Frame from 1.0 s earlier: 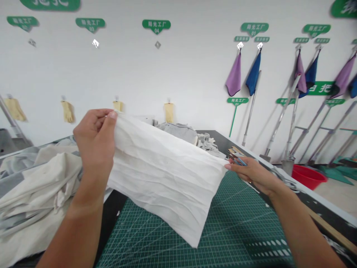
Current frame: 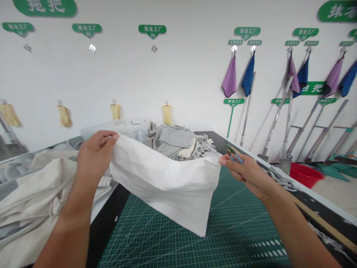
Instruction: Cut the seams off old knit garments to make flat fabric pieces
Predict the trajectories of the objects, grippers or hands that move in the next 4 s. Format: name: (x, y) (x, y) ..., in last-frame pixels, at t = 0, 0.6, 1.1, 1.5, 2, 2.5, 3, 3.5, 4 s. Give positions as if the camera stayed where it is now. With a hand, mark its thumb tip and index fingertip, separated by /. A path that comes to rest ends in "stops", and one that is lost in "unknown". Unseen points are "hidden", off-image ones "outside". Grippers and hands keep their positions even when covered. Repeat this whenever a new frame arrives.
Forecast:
white ribbed fabric piece: (167, 179) (171, 213) (171, 200) (167, 185) (162, 178) (162, 173) (170, 180) (179, 163) (196, 171)
blue thread snips: (236, 156) (195, 169) (212, 191) (209, 193) (207, 193) (207, 193) (207, 193) (207, 193) hidden
left hand: (118, 139)/(118, 136) (195, 180)/(193, 188) (183, 167)/(184, 172) (172, 153)/(173, 153) (167, 139)/(168, 142) (129, 125)/(133, 134) (144, 145)/(141, 134) (204, 173)/(196, 159) (161, 167)/(170, 156)
right hand: (222, 159)/(223, 164) (194, 173)/(195, 176) (210, 193)/(208, 190) (212, 192)/(209, 188) (194, 178)/(191, 179) (209, 157)/(204, 157) (205, 155)/(204, 158) (204, 136)/(203, 132) unknown

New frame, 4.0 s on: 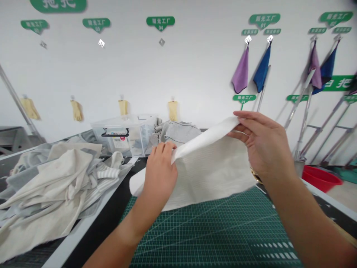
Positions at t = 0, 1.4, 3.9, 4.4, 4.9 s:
white ribbed fabric piece: (204, 167) (198, 185) (186, 231) (189, 227) (186, 223)
left hand: (167, 162)/(177, 151) (153, 158)/(158, 161) (142, 195)/(138, 200) unknown

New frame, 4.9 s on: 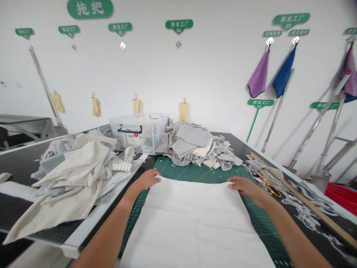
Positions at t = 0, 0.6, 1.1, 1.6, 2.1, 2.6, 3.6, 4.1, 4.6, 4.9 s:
white ribbed fabric piece: (194, 225) (195, 222) (199, 207) (199, 204) (199, 221) (200, 220) (202, 223) (201, 222) (197, 214) (175, 213)
right hand: (229, 185)/(227, 182) (233, 180)/(233, 178) (236, 172)/(239, 173) (251, 185)/(256, 184) (271, 244)/(266, 240) (232, 226)/(223, 216) (253, 217)/(253, 220) (247, 229)/(243, 231) (224, 196)/(220, 194) (187, 189)/(186, 186)

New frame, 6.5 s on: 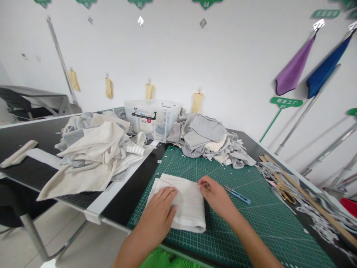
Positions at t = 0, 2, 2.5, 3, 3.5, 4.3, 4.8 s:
white ribbed fabric piece: (180, 203) hidden (83, 137) stops
grey knit fabric piece: (207, 130) (207, 130) (207, 130) (209, 129) (212, 123) (236, 156) (266, 198)
right hand: (200, 189)/(198, 189) (221, 197)/(218, 201) (217, 159)/(213, 159) (215, 142)/(215, 141) (237, 109)/(236, 110) (252, 125)/(250, 133) unknown

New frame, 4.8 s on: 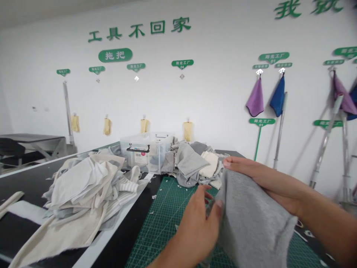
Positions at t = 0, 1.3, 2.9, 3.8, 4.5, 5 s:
blue thread snips: hidden hidden (251, 221) (188, 191) (189, 190) (190, 189)
grey knit fabric piece: (252, 222) (228, 240) hidden (204, 237) stops
left hand: (217, 203)/(213, 190) (174, 207)/(171, 203) unknown

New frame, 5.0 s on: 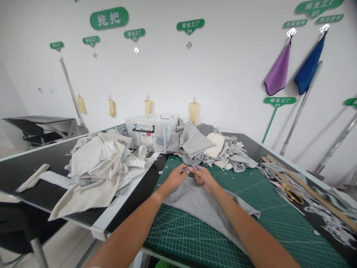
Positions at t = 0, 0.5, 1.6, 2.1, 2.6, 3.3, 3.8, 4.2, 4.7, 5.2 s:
blue thread snips: (195, 167) (195, 167) hidden (189, 169) stops

